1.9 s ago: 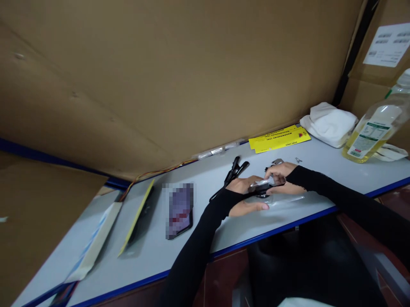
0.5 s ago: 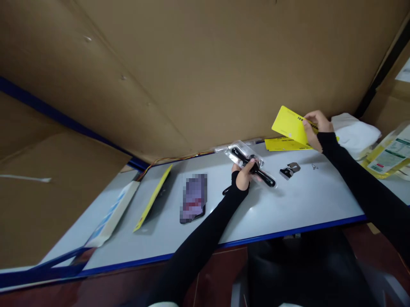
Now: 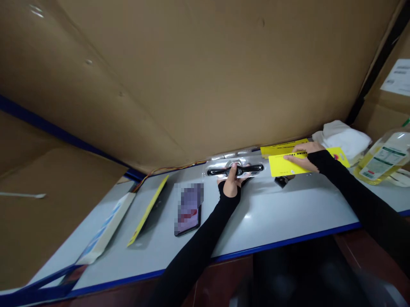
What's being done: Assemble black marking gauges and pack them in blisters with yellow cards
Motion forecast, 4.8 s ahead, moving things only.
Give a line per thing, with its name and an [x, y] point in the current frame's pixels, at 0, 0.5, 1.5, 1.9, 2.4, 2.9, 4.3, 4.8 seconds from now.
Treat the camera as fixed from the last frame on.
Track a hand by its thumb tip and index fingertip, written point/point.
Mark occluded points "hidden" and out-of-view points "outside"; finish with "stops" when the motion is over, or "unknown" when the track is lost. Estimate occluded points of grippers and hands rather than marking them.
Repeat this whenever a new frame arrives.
yellow backing card: [303, 162] [288, 171] [258, 177] [265, 191] [265, 198] [254, 182] [160, 207] [160, 207]
black two-handled gauge body: hidden hidden hidden hidden hidden hidden [236, 180] [243, 175]
left hand: [237, 161]/[227, 166] [252, 169]/[239, 172] [252, 164]/[248, 163] [257, 167]/[257, 170] [246, 163]/[245, 166] [258, 177]/[257, 178] [244, 176]/[240, 173] [242, 177]/[244, 178]
right hand: [284, 156]/[292, 157] [272, 164]/[277, 164] [277, 167]/[276, 171] [262, 193]/[267, 177] [262, 196]/[261, 186] [265, 180]/[265, 168] [289, 157]/[291, 158] [279, 176]/[279, 169]

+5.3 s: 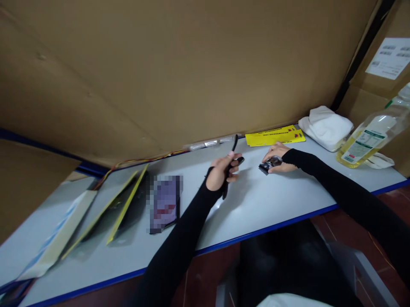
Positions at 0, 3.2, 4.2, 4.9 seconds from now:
black two-handled gauge body: [229, 166] [182, 167] [252, 172] [254, 173]
silver metal blade: [274, 161] [273, 162] [260, 165] [258, 171]
left hand: [238, 154]/[241, 156] [197, 162]/[188, 164] [258, 173]/[254, 167] [259, 171]/[256, 165]
right hand: [268, 172]/[263, 164] [275, 168]/[269, 158] [260, 169]/[261, 160] [256, 171]/[261, 162]

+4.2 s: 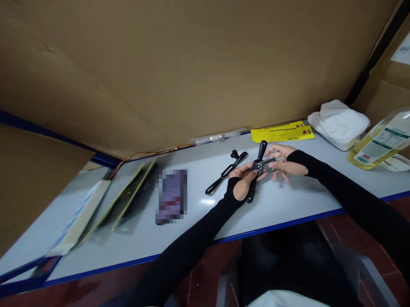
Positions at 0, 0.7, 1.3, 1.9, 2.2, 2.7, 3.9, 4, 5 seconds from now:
black two-handled gauge body: [257, 170] [259, 171] [254, 168] [250, 167] [251, 166] [251, 167] [238, 159] [238, 159] [252, 168]
silver metal blade: [265, 163] [264, 169] [257, 166] [251, 164] [250, 163] [252, 166] [239, 157] [239, 157] hidden
black clamp cap: [267, 164] [267, 164] [267, 164] [267, 164] [267, 164] [267, 164] [267, 164] [267, 164] [257, 167]
left hand: [263, 171]/[259, 164] [264, 169]/[261, 163] [257, 167]/[252, 157] [254, 166]/[242, 157] [254, 162]/[250, 159] [249, 163]/[244, 161] [235, 156]/[230, 157] [236, 156]/[230, 157] [254, 165]/[251, 163]
right hand: [265, 167]/[267, 157] [261, 169]/[267, 160] [253, 165]/[258, 163] [249, 170]/[253, 162] [251, 169]/[254, 164] [258, 156]/[261, 156] [276, 159]/[273, 160] [272, 159]/[271, 158] [254, 166]/[253, 162]

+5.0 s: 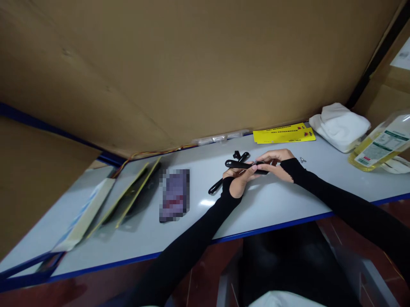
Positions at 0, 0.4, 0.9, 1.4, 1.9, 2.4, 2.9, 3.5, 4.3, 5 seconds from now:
black two-handled gauge body: [254, 168] [254, 166] [253, 166] [248, 163] [246, 163] [249, 166] [250, 167] stops
black clamp cap: [259, 167] [258, 166] [257, 166] [251, 163] [250, 163] [253, 166] stops
small silver thumb screw: hidden hidden hidden [278, 159] [278, 157] [252, 164] [254, 166] [254, 165] hidden hidden
left hand: [256, 165]/[253, 163] [254, 163]/[251, 163] [254, 162]/[249, 162] [248, 159]/[244, 159] [245, 157]/[241, 159] [250, 160]/[247, 162] [252, 161]/[247, 162] [254, 162]/[250, 163] stops
right hand: [256, 166]/[255, 162] [256, 163]/[258, 162] [257, 161]/[255, 162] [278, 149]/[274, 148] [278, 159]/[279, 161] [252, 164]/[255, 165] [256, 166]/[262, 172] [257, 166]/[256, 166] [256, 167]/[250, 167] [257, 165]/[265, 171]

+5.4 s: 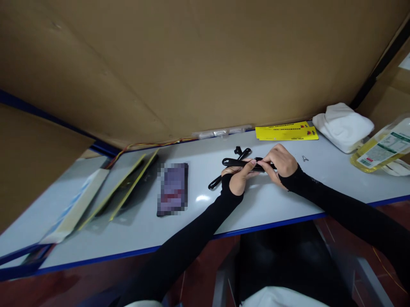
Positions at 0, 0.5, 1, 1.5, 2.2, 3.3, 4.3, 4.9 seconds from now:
right hand: [260, 162]/[265, 169] [262, 169]/[262, 168] [258, 170]/[262, 167] [260, 169]/[262, 168] [255, 172]/[260, 170] [261, 161]/[267, 168] [257, 167]/[259, 165] [260, 161]/[263, 158]

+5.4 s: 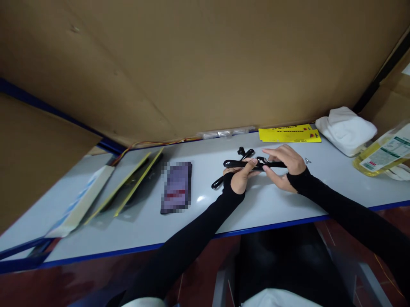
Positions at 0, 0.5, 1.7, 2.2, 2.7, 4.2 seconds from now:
black clamp cap: [260, 163] [260, 163] [263, 165] [263, 166] [264, 169] [264, 170]
right hand: [266, 167]/[263, 161] [266, 168]/[259, 162] [264, 166]/[267, 167] [265, 165]/[269, 167] [269, 166]/[258, 164] [265, 168]/[260, 165]

